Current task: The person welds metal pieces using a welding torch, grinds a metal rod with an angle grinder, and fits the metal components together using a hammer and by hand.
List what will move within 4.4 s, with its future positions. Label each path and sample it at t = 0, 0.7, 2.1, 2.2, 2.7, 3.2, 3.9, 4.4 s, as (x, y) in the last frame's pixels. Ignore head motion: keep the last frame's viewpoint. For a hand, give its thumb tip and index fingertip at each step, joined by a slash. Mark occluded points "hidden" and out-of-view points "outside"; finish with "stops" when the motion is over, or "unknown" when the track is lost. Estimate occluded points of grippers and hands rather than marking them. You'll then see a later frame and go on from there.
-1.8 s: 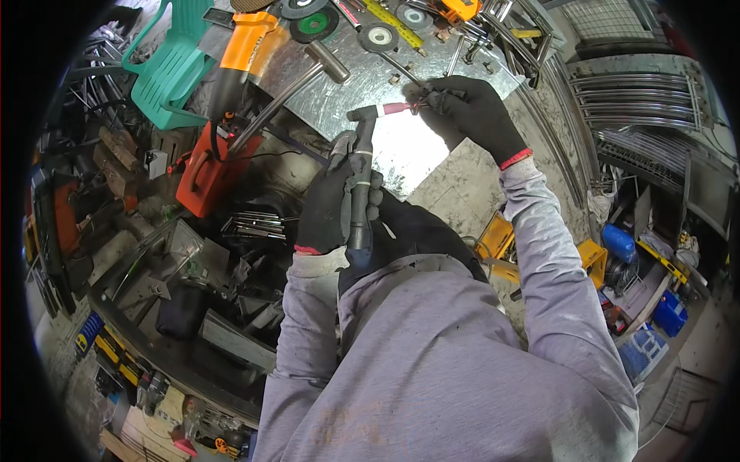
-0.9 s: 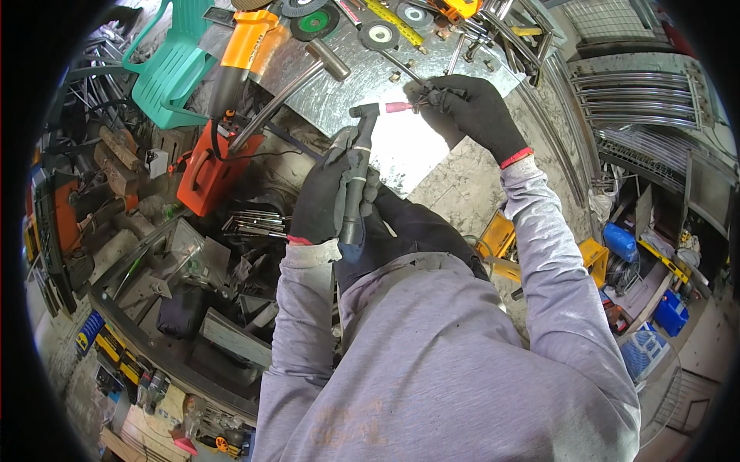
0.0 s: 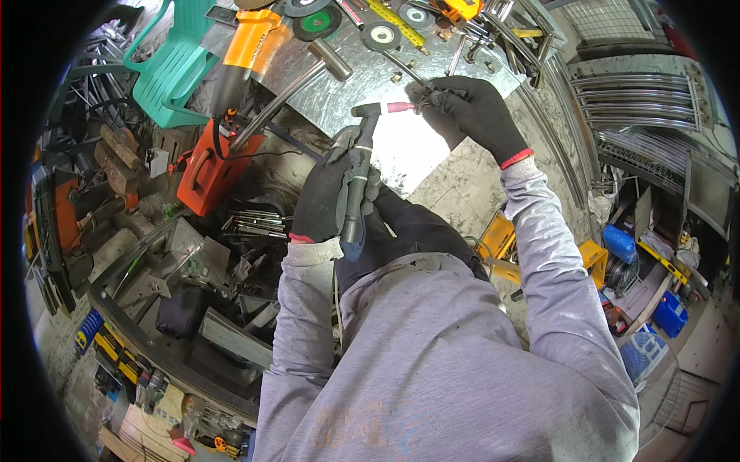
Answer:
TIG welding torch with pink nozzle: (360, 164) (354, 166) (306, 224) (309, 220) (324, 232) (339, 224) (366, 227) (370, 224)
steel rod with short crosspiece: (439, 98) (438, 97) (395, 150) (403, 143) (397, 145) (393, 142) (383, 147) (385, 146)
left hand: (356, 149)/(367, 144) (353, 174)/(356, 169) (316, 240)/(307, 219) (321, 237)/(314, 218) (331, 253)/(304, 224) (331, 230)/(338, 222) (352, 230)/(368, 221) (358, 225)/(370, 214)
right hand: (439, 95)/(432, 89) (439, 99)/(432, 90) (399, 152)/(389, 145) (413, 140)/(401, 135) (405, 134)/(398, 137) (401, 127)/(392, 130) (391, 144)/(382, 135) (390, 143)/(383, 130)

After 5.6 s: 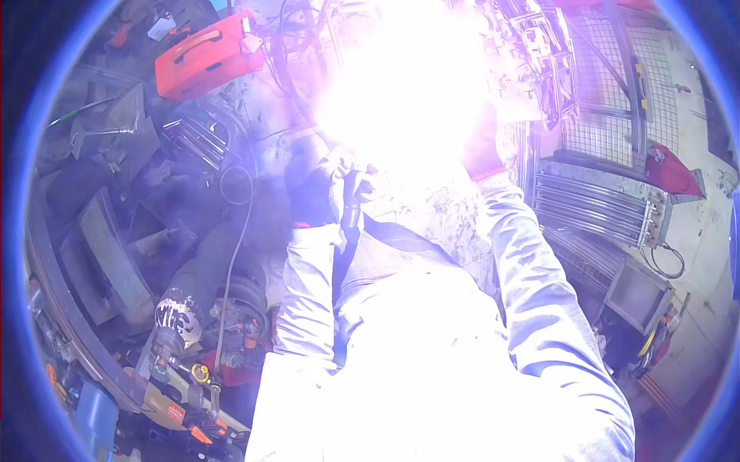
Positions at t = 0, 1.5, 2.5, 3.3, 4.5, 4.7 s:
TIG welding torch with pink nozzle: (357, 164) (365, 156) (359, 164) (339, 161) (335, 152) (363, 155)
left hand: (343, 150)/(350, 144) (351, 148)/(368, 153) (349, 145)/(370, 152) (328, 157)/(347, 162) (335, 172)/(335, 166) (362, 174)/(366, 169)
right hand: (444, 102)/(442, 94) (440, 97)/(440, 85) (447, 109)/(442, 101) (450, 92)/(446, 81) (439, 106)/(470, 79) (396, 120)/(442, 86)

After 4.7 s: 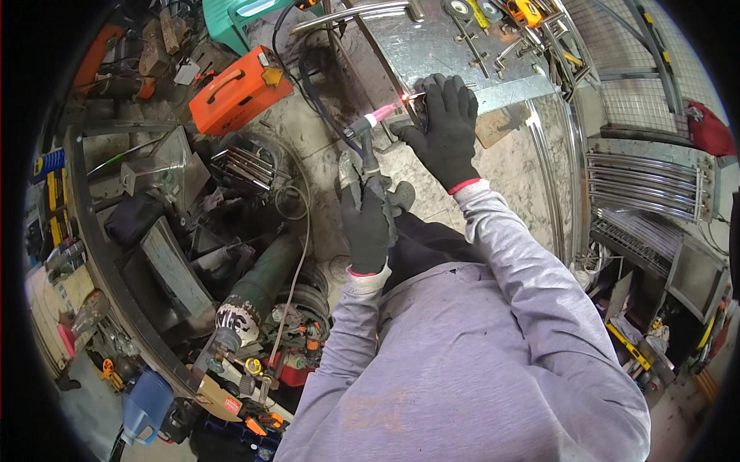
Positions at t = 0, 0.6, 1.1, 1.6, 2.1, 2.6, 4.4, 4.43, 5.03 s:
TIG welding torch with pink nozzle: (370, 165) (383, 172) stops
left hand: (371, 183)/(377, 177) (382, 181)/(392, 180) (381, 182)/(390, 181) (379, 175)/(390, 178) (379, 177)/(392, 180) (380, 182)/(384, 180) (380, 179)/(391, 181) stops
right hand: (395, 126)/(428, 83) (390, 126)/(426, 87) (387, 121)/(425, 88) (390, 119)/(423, 91) (390, 119)/(425, 90) (389, 113)/(421, 97) (389, 119)/(425, 90) stops

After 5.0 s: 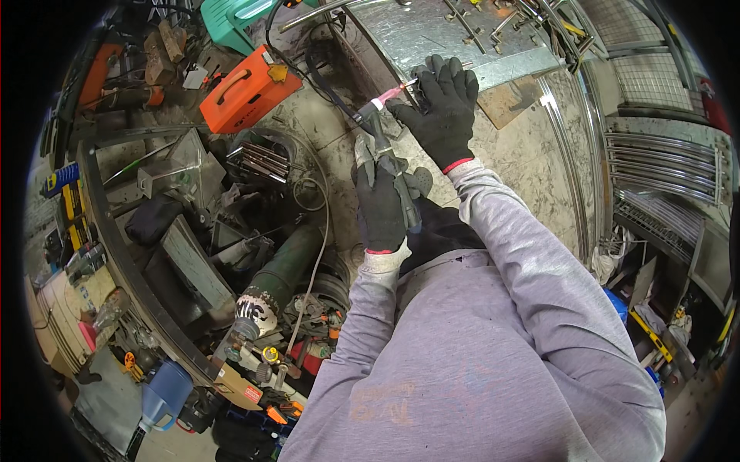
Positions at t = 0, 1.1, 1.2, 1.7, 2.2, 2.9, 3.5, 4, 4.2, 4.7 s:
TIG welding torch with pink nozzle: (386, 156) (382, 157) (375, 157) (369, 154) (368, 152) (369, 153) (368, 153) (345, 155) (289, 189) (292, 186)
steel rod with short crosspiece: (415, 81) (414, 82) (412, 81) (415, 83) (414, 83) (415, 83) (414, 83) (423, 79) (435, 74) (434, 72)
left hand: (383, 161)/(396, 163) (377, 162)/(389, 165) (371, 161)/(381, 164) (364, 155)/(372, 155) (365, 153)/(372, 155) (369, 155)/(377, 161) (364, 157)/(372, 158) (344, 166)/(346, 155) (284, 197)/(272, 176) (304, 210)/(284, 190)
right hand: (390, 102)/(420, 69) (388, 104)/(420, 71) (386, 104)/(419, 69) (390, 102)/(417, 71) (391, 102)/(418, 70) (390, 100)/(418, 72) (391, 103)/(418, 71) (410, 96)/(432, 66) (491, 91)/(499, 71) (450, 71)/(443, 62)

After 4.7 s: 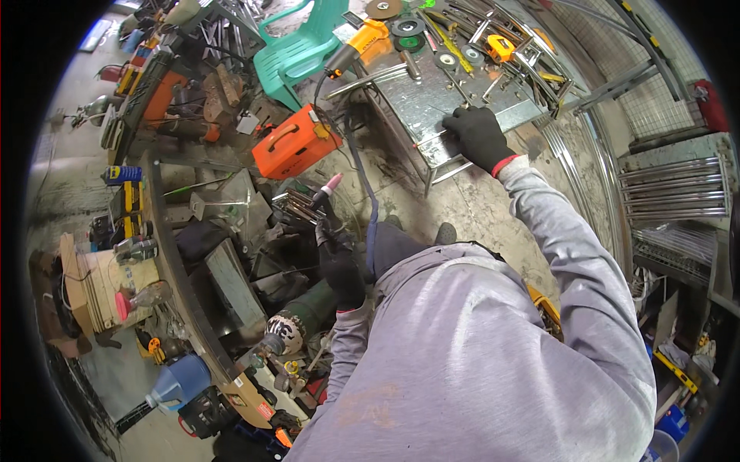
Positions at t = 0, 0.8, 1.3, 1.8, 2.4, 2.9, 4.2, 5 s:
TIG welding torch with pink nozzle: (331, 222) (332, 217) (346, 198) (361, 193) (360, 198) (342, 192) (375, 153) (374, 152)
steel rod with short crosspiece: (439, 134) (437, 153) (473, 140) (493, 156) (497, 161) (475, 154) (442, 135) (442, 135)
left hand: (339, 242)/(324, 224) (338, 234)/(324, 216) (353, 220)/(343, 202) (365, 215)/(353, 198) (362, 220)/(353, 201) (346, 216)/(336, 197) (376, 163)/(364, 143) (376, 163)/(362, 149)
right hand: (454, 132)/(448, 125) (446, 174)/(438, 171) (472, 177)/(462, 160) (488, 186)/(488, 162) (504, 183)/(509, 165) (487, 171)/(488, 161) (388, 158)/(388, 148) (385, 162)/(387, 151)

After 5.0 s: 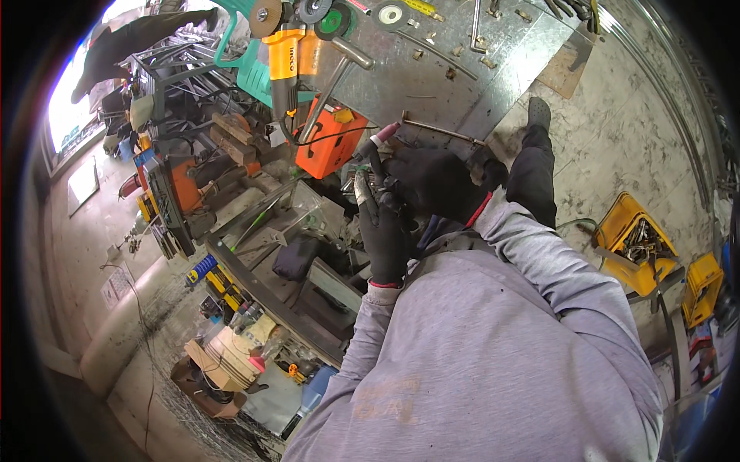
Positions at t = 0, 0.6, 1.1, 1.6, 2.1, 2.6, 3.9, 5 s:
TIG welding torch with pink nozzle: (380, 179) (382, 178) (381, 178) (381, 178) (381, 177) (380, 179) (380, 176) (396, 175)
left hand: (388, 194)/(369, 174) (391, 194)/(369, 172) (391, 192)/(368, 172) (392, 198)/(366, 172) (392, 197)/(373, 172) (398, 200)/(386, 178) (392, 196)/(370, 172) (399, 197)/(384, 172)

